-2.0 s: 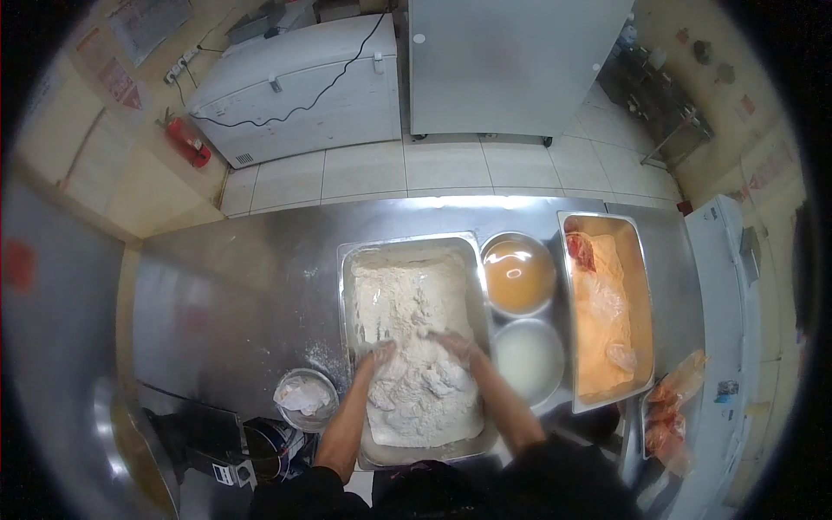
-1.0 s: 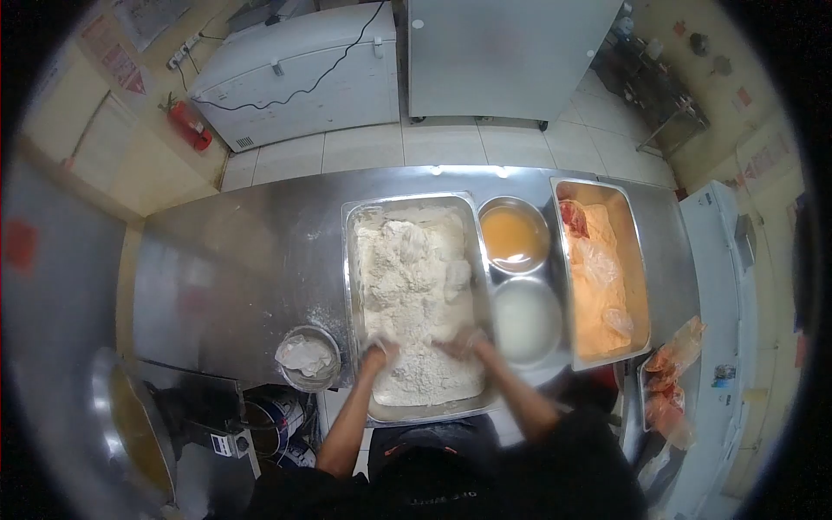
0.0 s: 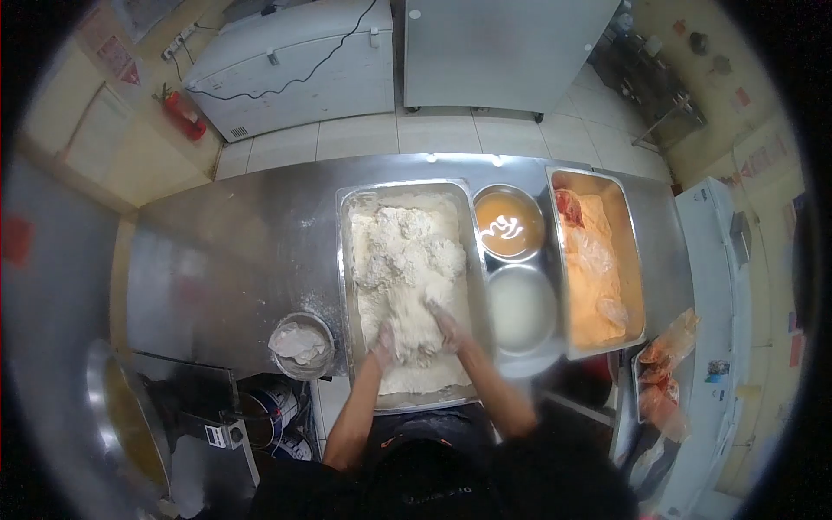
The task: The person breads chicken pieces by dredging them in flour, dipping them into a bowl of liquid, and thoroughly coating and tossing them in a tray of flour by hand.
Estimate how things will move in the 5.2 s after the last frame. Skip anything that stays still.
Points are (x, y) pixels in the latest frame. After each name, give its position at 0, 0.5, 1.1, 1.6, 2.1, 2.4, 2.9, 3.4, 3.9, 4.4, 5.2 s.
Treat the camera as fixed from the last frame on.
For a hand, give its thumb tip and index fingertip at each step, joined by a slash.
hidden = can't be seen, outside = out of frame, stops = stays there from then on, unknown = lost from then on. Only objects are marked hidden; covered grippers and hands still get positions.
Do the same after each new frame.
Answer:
left hand: (387, 314)/(409, 318) (406, 343)/(405, 348) (385, 259)/(380, 259) (384, 243)/(374, 244) (382, 260)/(389, 270) (388, 292)/(384, 299) (391, 299)/(394, 297) (392, 323)/(400, 328) (402, 363)/(402, 363) (403, 364)/(397, 361) (388, 255)/(382, 262)
right hand: (427, 312)/(431, 310) (435, 344)/(439, 342) (412, 238)/(430, 221) (412, 251)/(420, 232) (425, 266)/(444, 262) (431, 284)/(445, 280) (438, 279)/(433, 270) (429, 307)/(425, 304) (425, 366)/(442, 357) (447, 357)/(447, 359) (431, 259)/(444, 253)

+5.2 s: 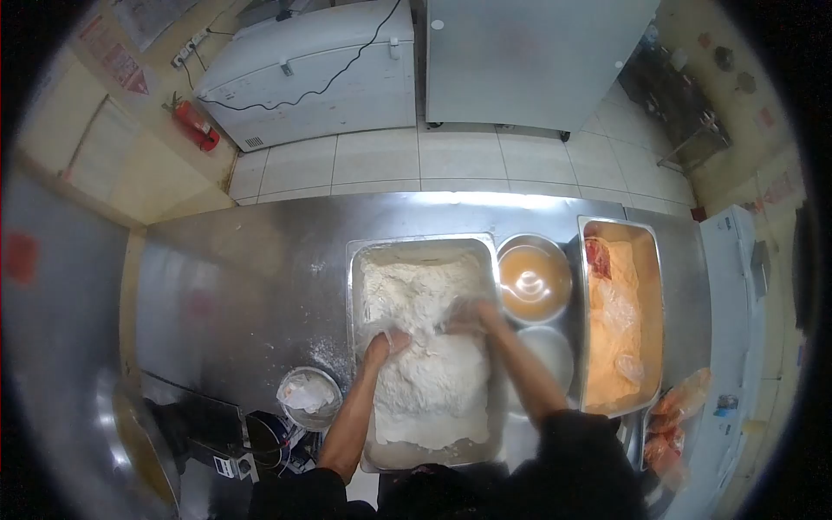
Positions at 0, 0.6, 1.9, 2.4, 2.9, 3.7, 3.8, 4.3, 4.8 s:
left hand: (402, 317)/(395, 322) (408, 350)/(403, 347) (398, 401)/(395, 402) (405, 421)/(408, 404) (402, 391)/(400, 387) (410, 344)/(409, 341) (415, 365)/(409, 362) (429, 373)/(431, 349) (408, 370)/(405, 351)
right hand: (448, 321)/(462, 312) (440, 336)/(453, 323) (461, 392)/(461, 380) (463, 405)/(461, 400) (457, 384)/(466, 381) (431, 353)/(431, 323) (435, 372)/(433, 346) (449, 364)/(440, 323) (429, 369)/(428, 359)

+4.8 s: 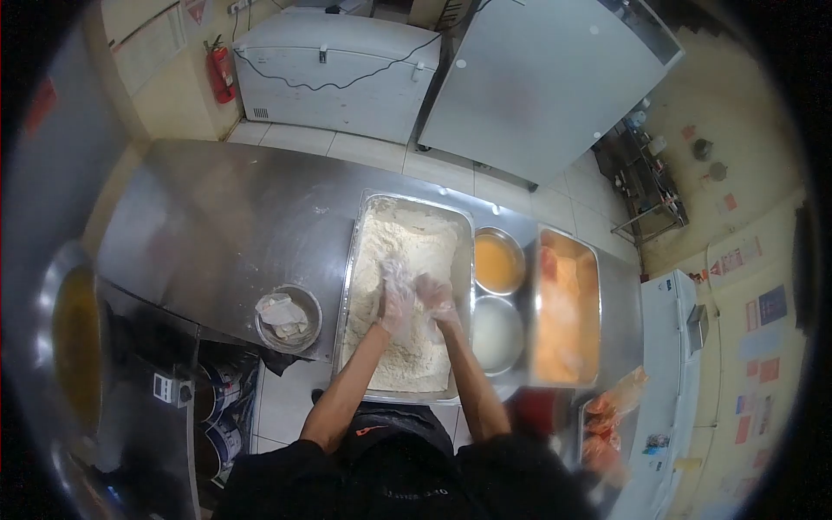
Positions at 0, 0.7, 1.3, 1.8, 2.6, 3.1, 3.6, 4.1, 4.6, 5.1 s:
steel tray of flour: (407, 296) (407, 296) (409, 268) (433, 256) (415, 278) (407, 292) stops
floured chicken piece: hidden hidden hidden hidden hidden hidden (348, 322) (381, 268) (375, 257) (377, 250)
floured chicken piece: hidden hidden hidden hidden hidden hidden (397, 285) (434, 278) (434, 276) (432, 259)
left hand: (404, 283)/(404, 268) (415, 274)/(407, 256) (370, 364)/(369, 346) (371, 358)/(374, 343) (372, 378)/(375, 369) (362, 343)/(367, 331) (348, 313)/(352, 303) (392, 264)/(385, 256) (394, 252)/(389, 242) (399, 241)/(387, 230)
right hand: (428, 276)/(423, 276) (430, 269)/(434, 257) (434, 166)/(436, 160) (500, 166)/(503, 163) (453, 179)/(467, 184) (413, 258)/(418, 249) (405, 278)/(404, 273) (431, 274)/(430, 271) (434, 266)/(434, 258) (435, 244)/(438, 236)

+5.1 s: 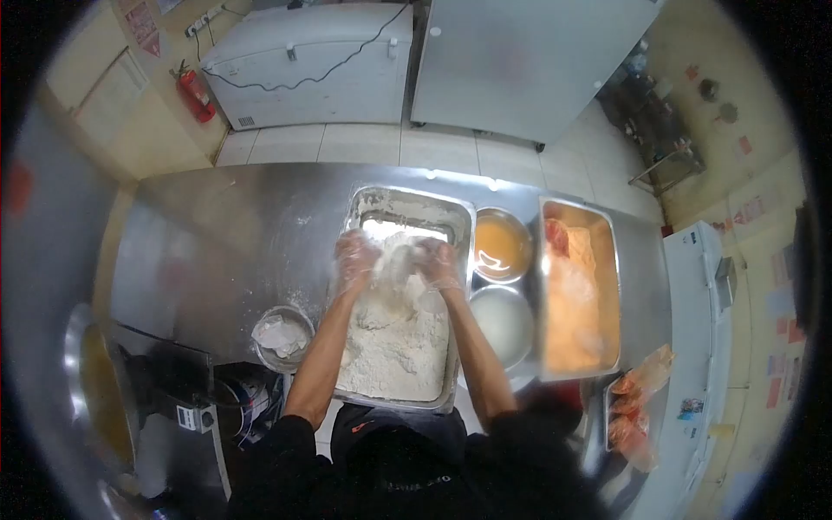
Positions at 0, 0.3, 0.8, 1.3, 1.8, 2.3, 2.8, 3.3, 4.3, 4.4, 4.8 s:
floured chicken piece: (364, 255) (374, 228) (379, 225) (379, 225) (379, 225) (379, 225) (379, 225) (379, 225) (379, 225) (379, 225) hidden
floured chicken piece: (420, 257) (416, 233) (401, 238) stops
floured chicken piece: hidden hidden (367, 311) (351, 301) (375, 291) (403, 246) (411, 249) stops
floured chicken piece: hidden hidden (421, 321) (425, 307) (399, 295) (426, 249) (432, 237) stops
floured chicken piece: hidden hidden hidden hidden hidden hidden (363, 318) (358, 310) (370, 289) (363, 260) (367, 226)
floured chicken piece: hidden hidden hidden hidden hidden hidden (434, 323) (435, 311) (395, 300) (407, 266) (393, 226)
left hand: (375, 249)/(361, 239) (377, 233)/(367, 225) (364, 302)/(356, 303) (345, 312)/(340, 307) (363, 300)/(364, 295) (406, 247)/(403, 240) (403, 361)/(406, 351) (365, 323)/(369, 314) (359, 289)/(345, 286) (363, 261)/(348, 257) (366, 321)/(361, 309)
right hand: (407, 252)/(412, 241) (427, 230)/(421, 230) (423, 319)/(423, 315) (410, 323)/(409, 313) (395, 309)/(392, 305) (427, 262)/(430, 249) (434, 318)/(433, 309) (429, 328)/(429, 326) (395, 302)/(400, 294) (398, 273)/(405, 265) (425, 302)/(426, 300)

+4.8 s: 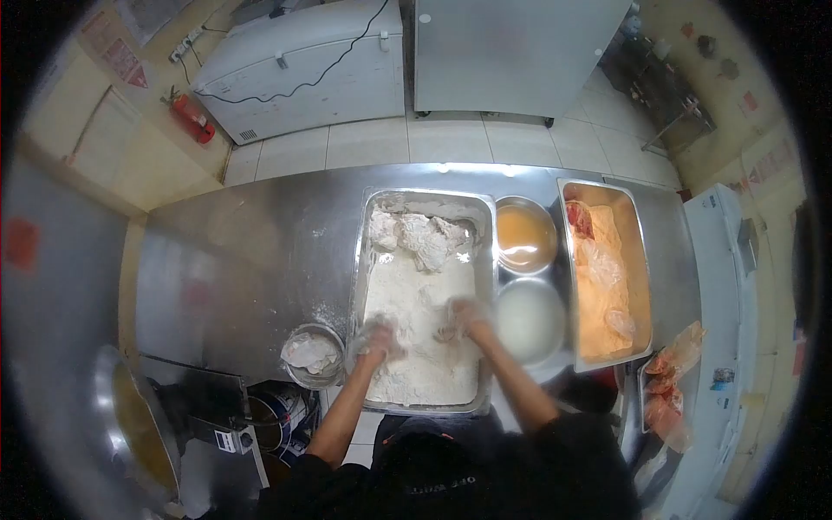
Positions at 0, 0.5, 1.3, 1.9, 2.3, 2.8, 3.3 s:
floured chicken piece: hidden (379, 336) (388, 331) (408, 321) (437, 232) (438, 222) (438, 222)
floured chicken piece: hidden (462, 336) (464, 328) (432, 318) (465, 227) stops
left hand: (395, 330)/(388, 318) (380, 340)/(375, 331) (403, 344)/(387, 337) (411, 335)/(398, 319) (438, 256)/(429, 240) (415, 332)/(394, 295) (405, 330)/(386, 309)
right hand: (452, 307)/(453, 304) (462, 345)/(462, 343) (457, 338)/(459, 336) (430, 331)/(433, 323) (465, 251)/(468, 240) (426, 314)/(441, 293) (435, 295)/(437, 291)

